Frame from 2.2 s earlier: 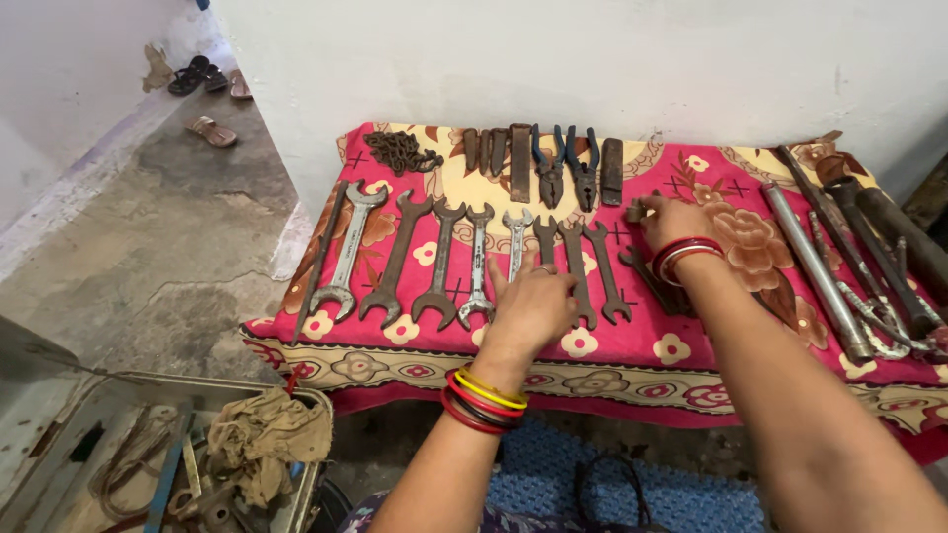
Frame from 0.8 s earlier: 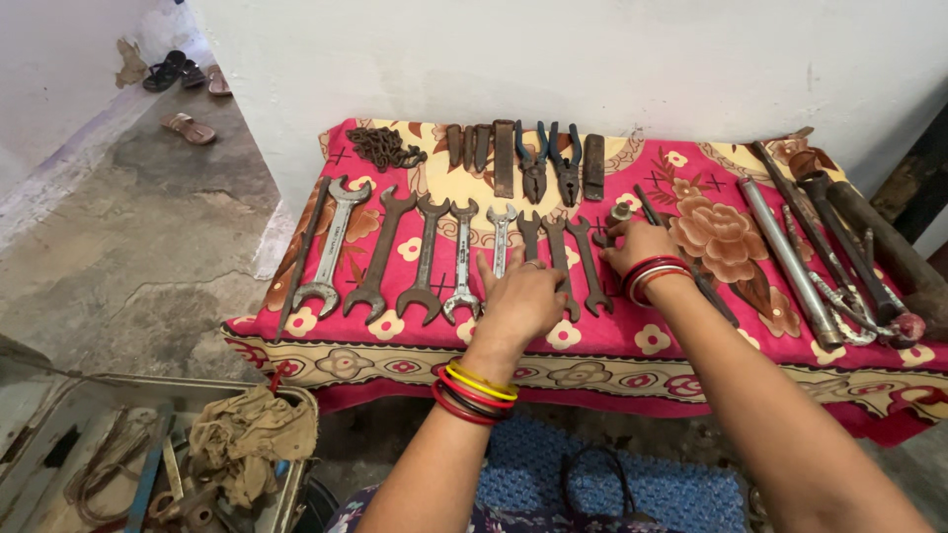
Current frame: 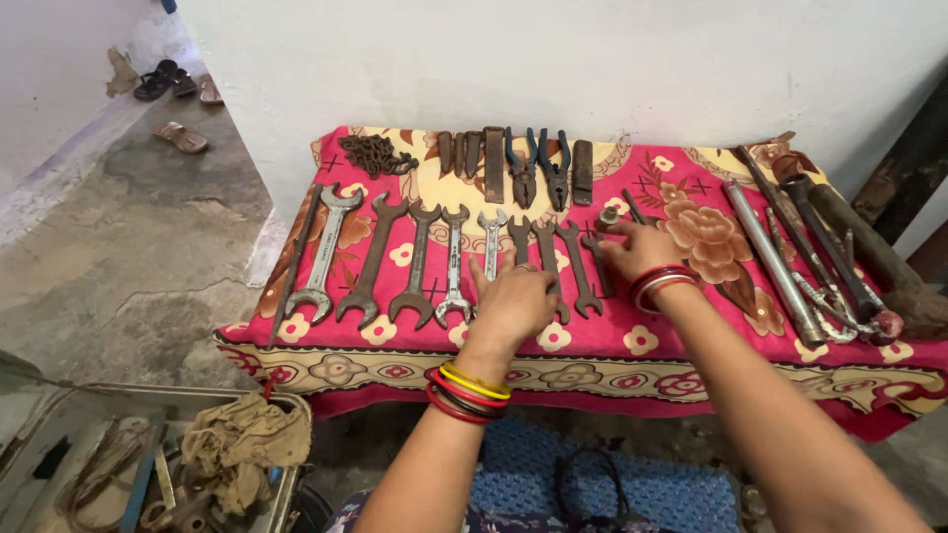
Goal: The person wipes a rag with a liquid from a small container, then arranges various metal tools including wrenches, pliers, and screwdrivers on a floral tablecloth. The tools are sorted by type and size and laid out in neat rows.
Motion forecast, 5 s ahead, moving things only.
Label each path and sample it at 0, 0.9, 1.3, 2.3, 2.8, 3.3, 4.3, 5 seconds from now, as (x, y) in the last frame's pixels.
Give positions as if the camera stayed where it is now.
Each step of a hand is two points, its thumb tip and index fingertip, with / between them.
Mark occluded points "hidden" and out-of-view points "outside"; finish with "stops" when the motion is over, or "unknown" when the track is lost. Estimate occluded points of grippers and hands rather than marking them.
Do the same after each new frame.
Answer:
curved metal tube with red-white end: (862, 281) (862, 281) (862, 281) (862, 281) (862, 281) (855, 285) (834, 252) (828, 228)
left hand: (555, 300)/(555, 283) (620, 324)/(612, 295) (644, 334)/(612, 293) (720, 344)/(659, 260) (723, 341)/(663, 261) (716, 336)/(663, 260) (803, 302)/(745, 244) (806, 232)/(768, 203)
right hand: (603, 246)/(613, 231) (692, 269)/(695, 262) (687, 271)/(689, 263) (769, 257)/(784, 241) (781, 316)/(800, 273) (822, 315)/(816, 302) (863, 250)/(840, 250) (823, 241)/(807, 232)

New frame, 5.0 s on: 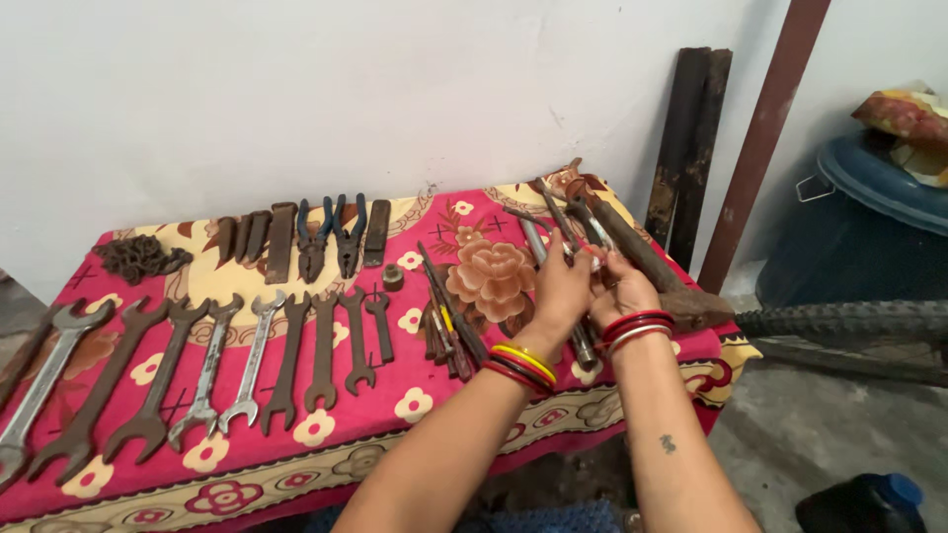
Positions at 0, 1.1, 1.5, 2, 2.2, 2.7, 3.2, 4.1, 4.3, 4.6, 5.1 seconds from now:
curved metal tube with red-white end: (595, 244) (598, 182) (582, 186) (578, 200) (591, 220) (598, 230) stops
dark L-shaped socket wrench: (587, 225) (612, 244) (607, 248) (669, 199) (662, 203) (659, 203) (648, 202) (529, 270) (536, 269) (536, 276) (513, 270)
silver metal pipe: (542, 255) (542, 255) (542, 255) (542, 255) (542, 255) (551, 288) (575, 288) (558, 253) stops
left hand: (585, 250)/(554, 228) (585, 174)/(575, 169) (564, 179)/(564, 175) (564, 204)/(550, 195) (579, 219)/(575, 217) (569, 298)/(543, 260) (588, 298)/(575, 296) (542, 278)/(549, 279) (536, 275)/(540, 269) (474, 271)/(479, 255) (440, 300)/(430, 277)
right hand: (613, 253)/(599, 247) (600, 288)/(598, 260) (609, 288)/(613, 245) (650, 258)/(661, 206) (653, 258)/(664, 202) (656, 251)/(668, 193) (648, 250)/(657, 190) (548, 296)/(533, 246) (543, 286)/(531, 247) (533, 280)/(521, 251) (480, 298)/(475, 256)

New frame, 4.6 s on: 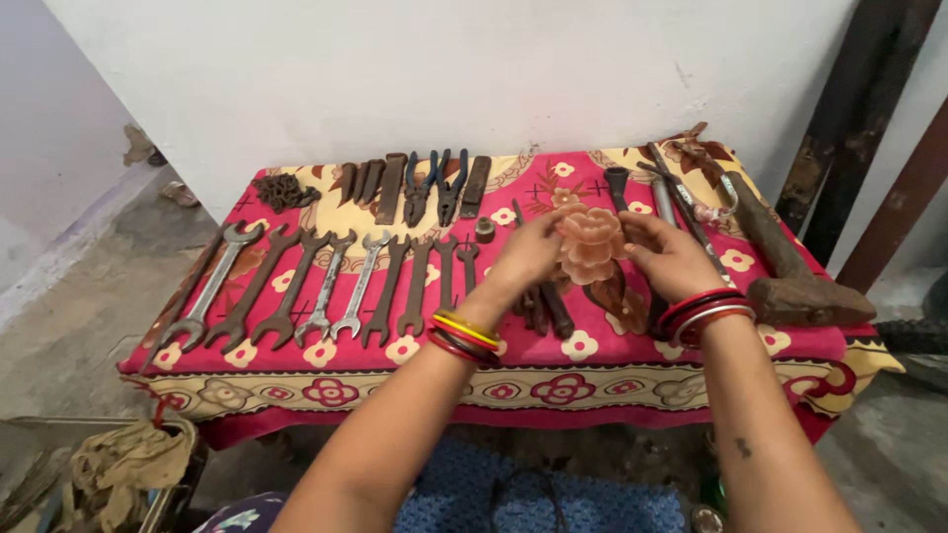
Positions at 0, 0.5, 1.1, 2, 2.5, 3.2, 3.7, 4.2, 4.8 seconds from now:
dark L-shaped socket wrench: (633, 244) (591, 263) stops
crumpled tan rag: (130, 465) (130, 465) (130, 465) (130, 465) (146, 455) (166, 442) outside outside outside
left hand: (566, 233)/(574, 218) (528, 257)/(520, 234) (477, 279)/(464, 237) (167, 355)/(140, 320) (12, 485)/outside (153, 462)/(139, 432) outside outside outside
right hand: (629, 249)/(620, 217) (569, 259)/(569, 217) (495, 282)/(485, 237) (181, 363)/(154, 315) (41, 493)/outside (175, 425)/(148, 386) (180, 442)/(150, 411) (129, 504)/(82, 484) outside

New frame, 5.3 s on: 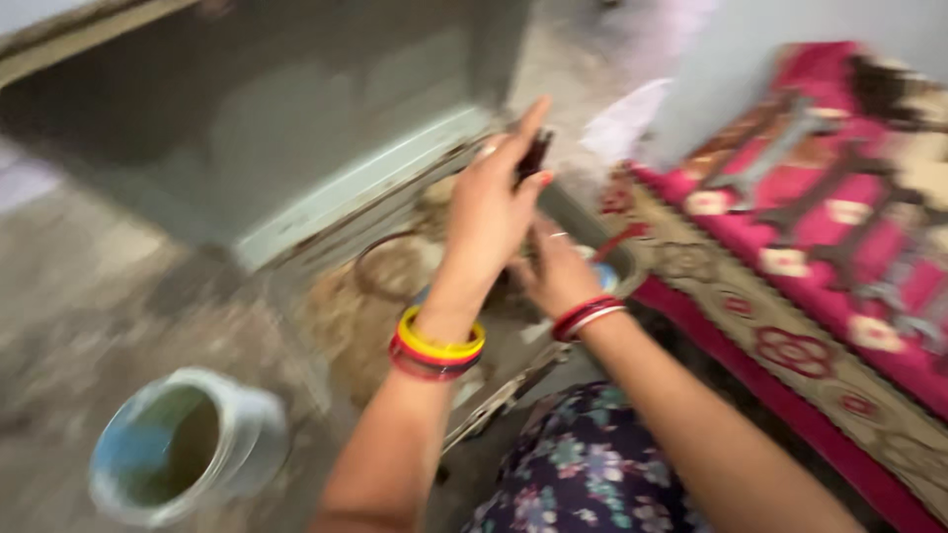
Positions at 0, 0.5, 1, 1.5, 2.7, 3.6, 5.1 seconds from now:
maroon metal pipe: (530, 160) outside outside outside outside stops
left hand: (543, 180)/(537, 101) (918, 166)/(905, 66) outside outside outside outside outside
right hand: (508, 259)/(520, 210) (795, 212)/(807, 182) outside outside outside outside outside

